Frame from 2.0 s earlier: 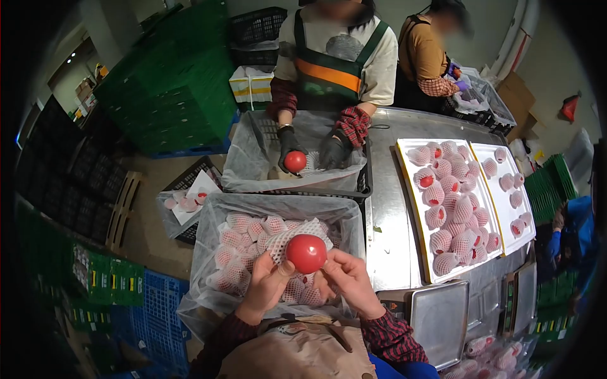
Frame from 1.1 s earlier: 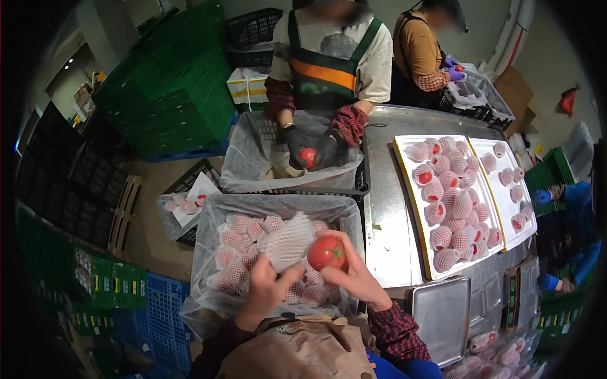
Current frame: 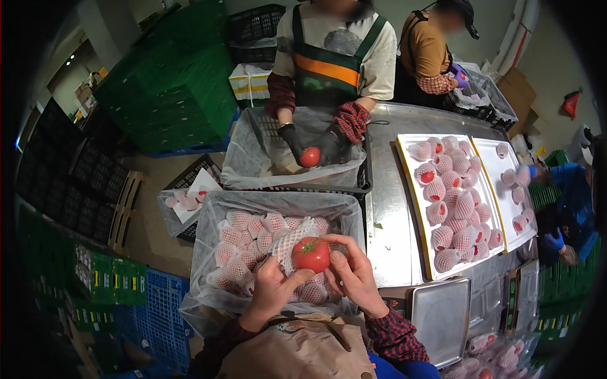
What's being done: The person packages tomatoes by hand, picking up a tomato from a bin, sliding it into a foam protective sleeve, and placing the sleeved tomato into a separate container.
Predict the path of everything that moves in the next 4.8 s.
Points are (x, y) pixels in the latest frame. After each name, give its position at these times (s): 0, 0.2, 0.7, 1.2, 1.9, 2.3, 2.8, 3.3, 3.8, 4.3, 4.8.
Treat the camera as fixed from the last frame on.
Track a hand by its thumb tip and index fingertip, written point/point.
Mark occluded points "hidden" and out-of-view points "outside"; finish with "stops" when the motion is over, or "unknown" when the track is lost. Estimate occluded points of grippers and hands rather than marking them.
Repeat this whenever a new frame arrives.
red tomato: (311, 256) (312, 262) (311, 270) (350, 252) (436, 215) stops
white foam net sleeve: (289, 244) (291, 248) (310, 251) (351, 249) (436, 214) stops
red tomato: hidden hidden hidden hidden (280, 235) (295, 249) (298, 259) (304, 250) (303, 270) (325, 252) (307, 259)
white foam net sleeve: hidden hidden hidden hidden (280, 235) (295, 249) (298, 258) (305, 246) (320, 253) (280, 235) (293, 239)
left hand: (308, 270)/(302, 247) (303, 274)/(299, 249) (299, 275)/(302, 248) (339, 272)/(341, 245) (288, 250)/(290, 229) (282, 243)/(290, 237) (280, 243)/(297, 249) (304, 255)/(301, 241) (287, 280)/(302, 255) (304, 271)/(293, 240) (309, 274)/(303, 253)
right hand: (336, 252)/(324, 241) (338, 251)/(327, 244) (331, 254)/(335, 247) (365, 239)/(367, 227) (425, 217)/(427, 207) (327, 256)/(327, 239) (303, 267)/(305, 250) (321, 248)/(323, 246) (333, 234)/(326, 238) (342, 247)/(322, 234) (338, 248)/(326, 240)

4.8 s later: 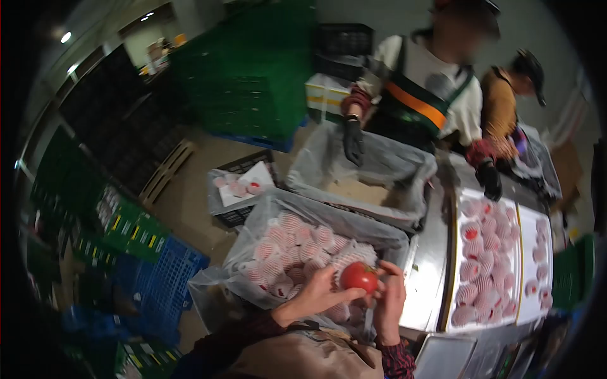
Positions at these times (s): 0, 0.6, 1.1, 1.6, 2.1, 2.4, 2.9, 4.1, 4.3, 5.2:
red tomato: (359, 279) (271, 232) hidden hidden hidden hidden hidden hidden hidden hidden
white foam net sleeve: (353, 258) (270, 230) hidden hidden hidden hidden hidden hidden hidden hidden
red tomato: hidden hidden hidden (319, 233) (335, 253) (340, 270) (345, 274) (365, 292) (360, 288) (513, 287)
white foam net sleeve: hidden hidden hidden (319, 233) (335, 255) (343, 260) (362, 263) (362, 271) (366, 270) (513, 287)
left hand: (359, 293)/(356, 272) (268, 239)/(262, 217) (273, 220)/(274, 211) (325, 245)/(321, 225) (332, 271)/(337, 248) (343, 284)/(335, 246) (332, 282)/(346, 266) (361, 312)/(361, 272) (352, 298)/(357, 263) (331, 281)/(337, 263)
right hand: (390, 277)/(381, 266) (312, 291)/(312, 287) (340, 277)/(340, 278) (362, 286)/(362, 287) (363, 265)/(360, 265) (356, 261)/(355, 261) (373, 265)/(370, 264) (379, 273)/(367, 267) (380, 276)/(370, 270) (507, 291)/(516, 294)

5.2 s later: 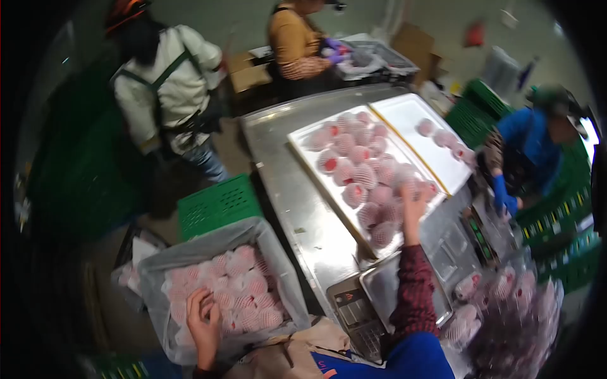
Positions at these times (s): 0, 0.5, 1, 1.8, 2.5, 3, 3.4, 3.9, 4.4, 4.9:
red tomato: hidden (201, 285) (199, 285) (212, 306) (202, 301) (228, 286) (230, 299) (210, 303) (212, 305) (306, 243)
white foam net sleeve: hidden (201, 285) (199, 285) (218, 297) (186, 301) (185, 302) (200, 293) (206, 289) (213, 296) (306, 242)
left hand: (218, 309)/(208, 293) (206, 304)/(198, 292) (202, 283)/(196, 273) (214, 315)/(205, 291) (222, 314)/(197, 298) (191, 309)/(193, 316) (236, 321)/(211, 300) (207, 313)/(205, 294) (220, 314)/(204, 288) (253, 312)/(238, 285)
right hand: (405, 187)/(418, 181) (416, 179)/(426, 170) (323, 234)/(319, 221) (223, 270)/(221, 275) (216, 310)/(211, 282) (237, 268)/(216, 275) (235, 272)/(215, 303) (241, 279)/(239, 298) (238, 301)/(241, 291) (307, 239)/(315, 222)

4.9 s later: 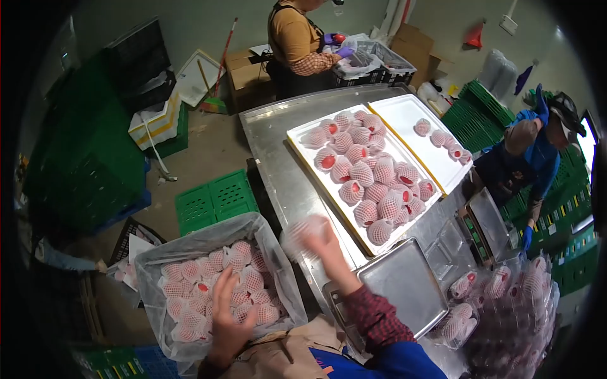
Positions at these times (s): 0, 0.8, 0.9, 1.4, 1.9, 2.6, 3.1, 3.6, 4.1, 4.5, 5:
red tomato: (305, 238) (394, 181) stops
white foam net sleeve: (305, 237) (394, 181) stops
red tomato: hidden (215, 292) (216, 292) (206, 291) (204, 312) (220, 301) (211, 300) (229, 284) (223, 295) (228, 300) (227, 293)
white foam net sleeve: hidden (215, 292) (216, 292) (206, 291) (204, 312) (219, 296) (199, 287) (207, 303) (223, 307) (234, 303) (227, 293)
left hand: (251, 306)/(237, 279) (227, 296)/(213, 283) (226, 295)/(212, 281) (196, 295)/(199, 280) (189, 293)/(212, 300) (220, 303)/(212, 285) (213, 312)/(206, 289) (194, 301)/(203, 295) (206, 296)/(219, 291) (209, 303)/(222, 289) (229, 299)/(212, 274)
right hand: (306, 234)/(314, 217) (351, 208)/(356, 191) (330, 223)/(332, 207) (215, 299)/(208, 280) (217, 317)/(202, 300) (228, 278)/(226, 282) (227, 295)/(223, 275) (244, 269)/(222, 265) (238, 277)/(230, 275) (237, 279)/(230, 284) (262, 278)/(261, 267)

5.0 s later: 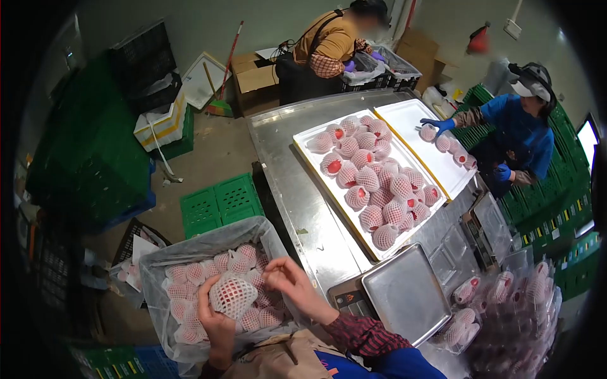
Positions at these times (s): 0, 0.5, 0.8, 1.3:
red tomato: (232, 296) (248, 291) (269, 283) (366, 197)
white foam net sleeve: (232, 296) (248, 290) (268, 282) (366, 197)
left hand: (234, 302)/(218, 277) (257, 299)/(231, 276) (278, 304)/(258, 276) (235, 294)/(225, 282)
right hand: (268, 282)/(267, 271) (273, 276)/(274, 269) (272, 272)/(273, 252) (356, 206)/(359, 188)

